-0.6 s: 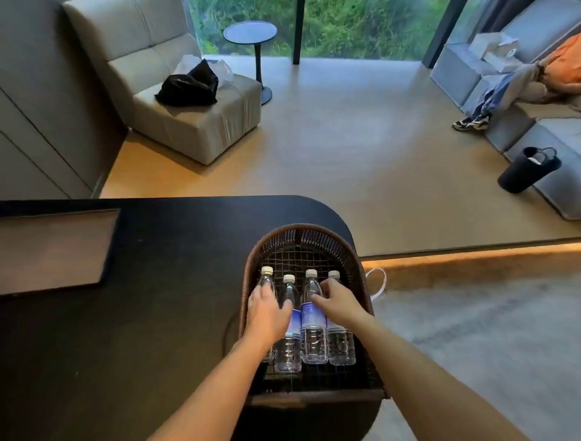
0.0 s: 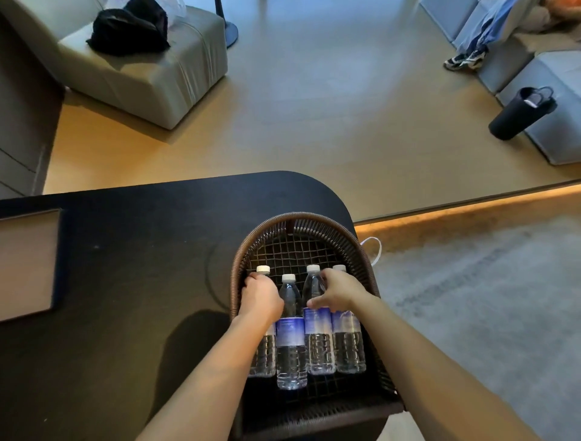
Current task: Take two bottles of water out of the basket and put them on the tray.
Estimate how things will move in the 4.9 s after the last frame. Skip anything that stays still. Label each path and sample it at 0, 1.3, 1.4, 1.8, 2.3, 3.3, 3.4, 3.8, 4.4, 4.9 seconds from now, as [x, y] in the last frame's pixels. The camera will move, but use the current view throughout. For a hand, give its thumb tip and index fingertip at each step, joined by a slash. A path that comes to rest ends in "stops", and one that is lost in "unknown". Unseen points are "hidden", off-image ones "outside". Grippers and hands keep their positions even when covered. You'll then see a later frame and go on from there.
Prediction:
clear water bottle with blue label: [262, 329] [264, 406] [256, 429] outside outside outside outside outside outside outside
clear water bottle with blue label: [318, 322] [328, 396] [320, 416] outside outside outside outside outside outside outside
left hand: [274, 293]/[249, 273] [285, 430]/[262, 369] outside/[250, 390] outside outside outside outside outside outside outside
right hand: [306, 305]/[317, 284] [313, 413]/[338, 364] [300, 437]/[328, 385] outside outside outside outside outside outside outside

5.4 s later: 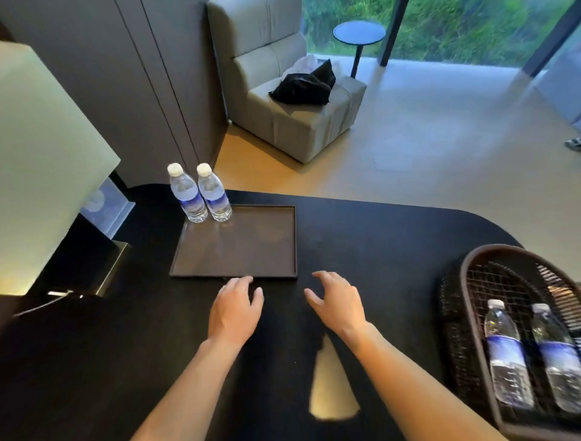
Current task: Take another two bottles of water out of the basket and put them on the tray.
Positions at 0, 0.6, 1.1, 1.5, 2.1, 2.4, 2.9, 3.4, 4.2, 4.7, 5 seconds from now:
clear water bottle with blue label: [507, 355] [507, 355] [507, 355] [503, 355] [510, 357] [518, 361] [556, 373] outside [306, 375] [179, 278] [166, 241]
clear water bottle with blue label: [558, 356] [558, 356] [558, 356] [560, 357] [532, 357] [539, 361] outside outside [372, 354] [228, 272] [206, 238]
left hand: [258, 288]/[251, 279] [480, 393]/[460, 363] [550, 351]/[528, 342] [532, 335]/[493, 317] [534, 342]/[510, 320] [542, 348]/[521, 322] [579, 374]/[578, 346] outside [328, 377]/[302, 345] [192, 281]/[170, 258] [177, 244]/[158, 226]
right hand: [307, 288]/[314, 274] [517, 399]/[519, 384] outside [556, 343]/[565, 332] [526, 337]/[539, 331] [534, 344]/[541, 333] outside outside [361, 370]/[379, 328] [216, 279]/[223, 247] [192, 245]/[202, 217]

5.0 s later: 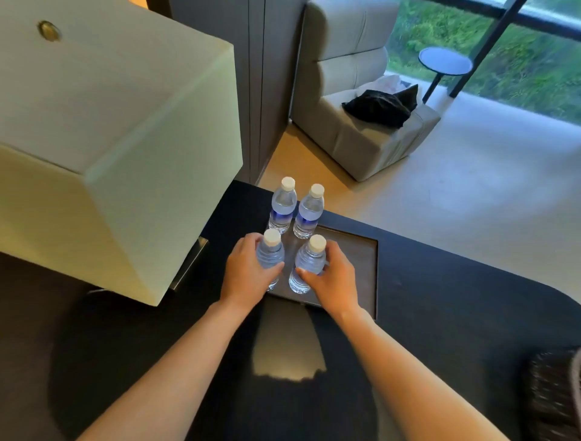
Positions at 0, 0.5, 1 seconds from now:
clear water bottle with blue label: [270, 259] [273, 227] [279, 222]
clear water bottle with blue label: [308, 265] [301, 237] [303, 232]
left hand: [283, 267]/[267, 242] [286, 234]/[270, 212] [291, 230]/[277, 206]
right hand: [297, 270]/[314, 245] [290, 241]/[310, 219] [292, 236]/[312, 215]

